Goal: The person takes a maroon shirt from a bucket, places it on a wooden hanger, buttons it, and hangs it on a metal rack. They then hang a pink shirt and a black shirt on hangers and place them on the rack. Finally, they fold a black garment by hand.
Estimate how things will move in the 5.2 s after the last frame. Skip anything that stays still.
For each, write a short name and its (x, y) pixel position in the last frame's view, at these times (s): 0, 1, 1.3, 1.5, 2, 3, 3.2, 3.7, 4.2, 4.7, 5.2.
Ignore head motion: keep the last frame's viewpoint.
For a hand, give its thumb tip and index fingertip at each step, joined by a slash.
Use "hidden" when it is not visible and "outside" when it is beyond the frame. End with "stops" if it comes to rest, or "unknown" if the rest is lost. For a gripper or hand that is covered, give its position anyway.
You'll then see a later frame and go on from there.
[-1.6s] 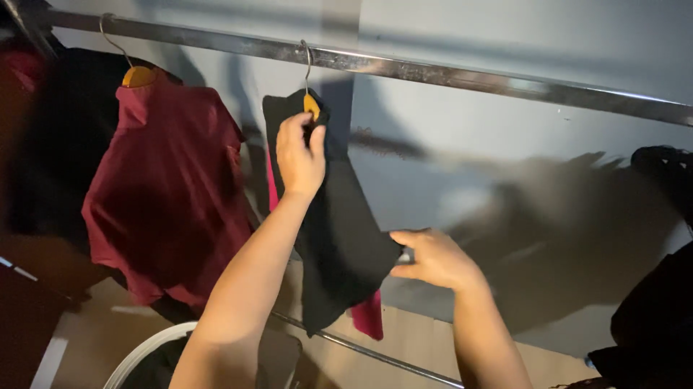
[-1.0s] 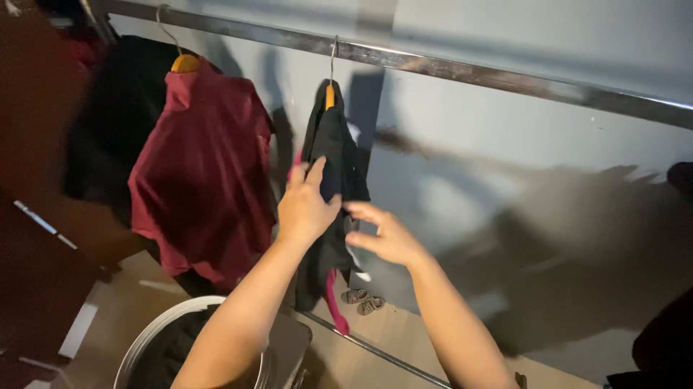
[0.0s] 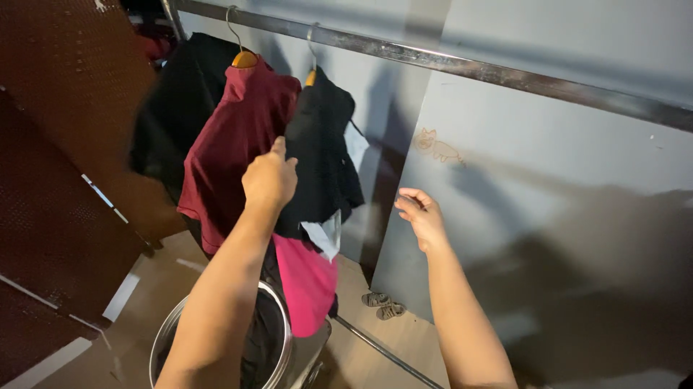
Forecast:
black shirt on wooden hanger, layered over pink and pale blue garments: (319, 162) (307, 150) (305, 150) (305, 151) (305, 168) (290, 143) stops
loose black garment: (260, 340) (260, 340) (260, 340) (260, 340) (260, 340) (260, 340) (260, 340) (190, 350) (220, 314) (248, 305) (248, 282)
left hand: (294, 159)/(280, 141) (299, 218)/(293, 199) (301, 234)/(295, 232) (299, 251)/(295, 250) (331, 271)/(330, 268) (274, 340)/(244, 315) (263, 353)/(241, 319) (254, 331)/(249, 331) (190, 287)/(188, 285) (204, 285)/(200, 266) (156, 282)/(132, 274)
right hand: (399, 201)/(401, 193) (330, 224)/(330, 219) (322, 234)/(329, 211) (340, 224)/(340, 223) (317, 262)/(331, 247) (301, 304)/(301, 296) (267, 327)/(266, 314) (259, 355)/(257, 311) (288, 258)/(288, 248) (327, 236)/(322, 231) (380, 229)/(376, 222)

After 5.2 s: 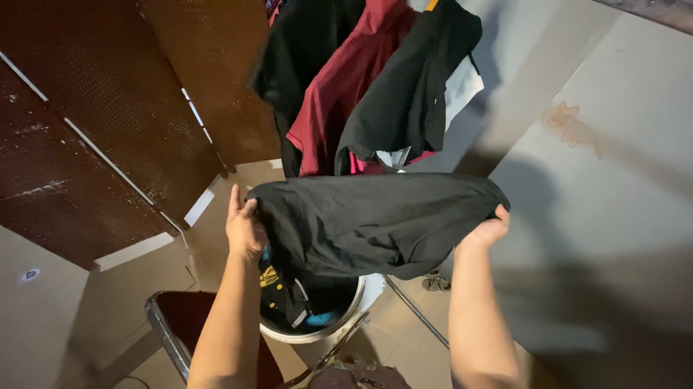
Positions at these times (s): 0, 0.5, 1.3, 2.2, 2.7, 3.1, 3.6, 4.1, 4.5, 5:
loose black garment: (370, 225) (350, 243) (322, 244) (330, 247) (351, 246) (351, 249) (343, 246) (361, 249) (348, 254) (349, 252)
left hand: (254, 202)/(234, 189) (344, 197)/(346, 181) (315, 187)/(317, 197) (322, 203)/(314, 187) (317, 223)/(323, 209) (225, 239)/(227, 232) (390, 221)/(384, 212) (341, 202)/(349, 207) (347, 193)/(351, 190) (331, 243)/(329, 234)
right hand: (493, 203)/(487, 195) (375, 209)/(375, 191) (345, 254)/(348, 256) (414, 209)/(411, 195) (417, 181)/(416, 193) (461, 168)/(468, 180) (423, 184)/(423, 202) (437, 187)/(431, 188) (373, 250)/(384, 203) (395, 199)/(397, 190)

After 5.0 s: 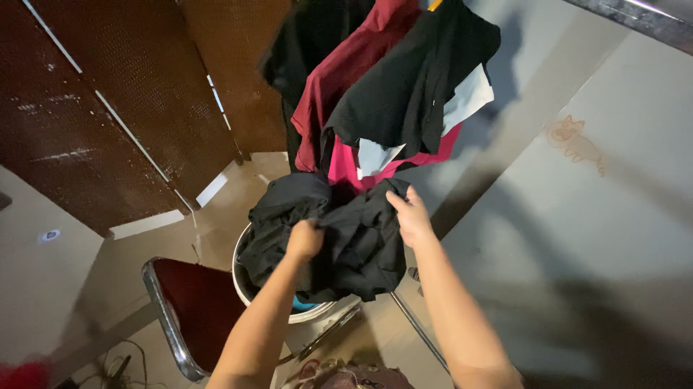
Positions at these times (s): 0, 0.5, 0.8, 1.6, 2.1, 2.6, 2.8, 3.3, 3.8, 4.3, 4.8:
loose black garment: (334, 238) (313, 236) (310, 234) (310, 233) (309, 234) (323, 230) (320, 236) (301, 241) (306, 242) (301, 243) (318, 231)
left hand: (322, 230)/(322, 222) (340, 233)/(340, 229) (303, 238)/(302, 239) (285, 219)/(283, 207) (285, 208)/(282, 207) (220, 203)/(219, 205) (238, 221)/(235, 218) (313, 246)/(305, 228) (278, 205)/(283, 193) (324, 247)/(326, 226) (259, 175)/(256, 174)
right hand: (384, 192)/(388, 184) (347, 253)/(353, 236) (368, 225)/(364, 223) (362, 219)/(364, 212) (366, 213)/(365, 215) (454, 211)/(457, 206) (422, 214)/(421, 211) (341, 241)/(342, 221) (338, 208)/(333, 189) (344, 232)/(345, 231) (405, 186)/(407, 187)

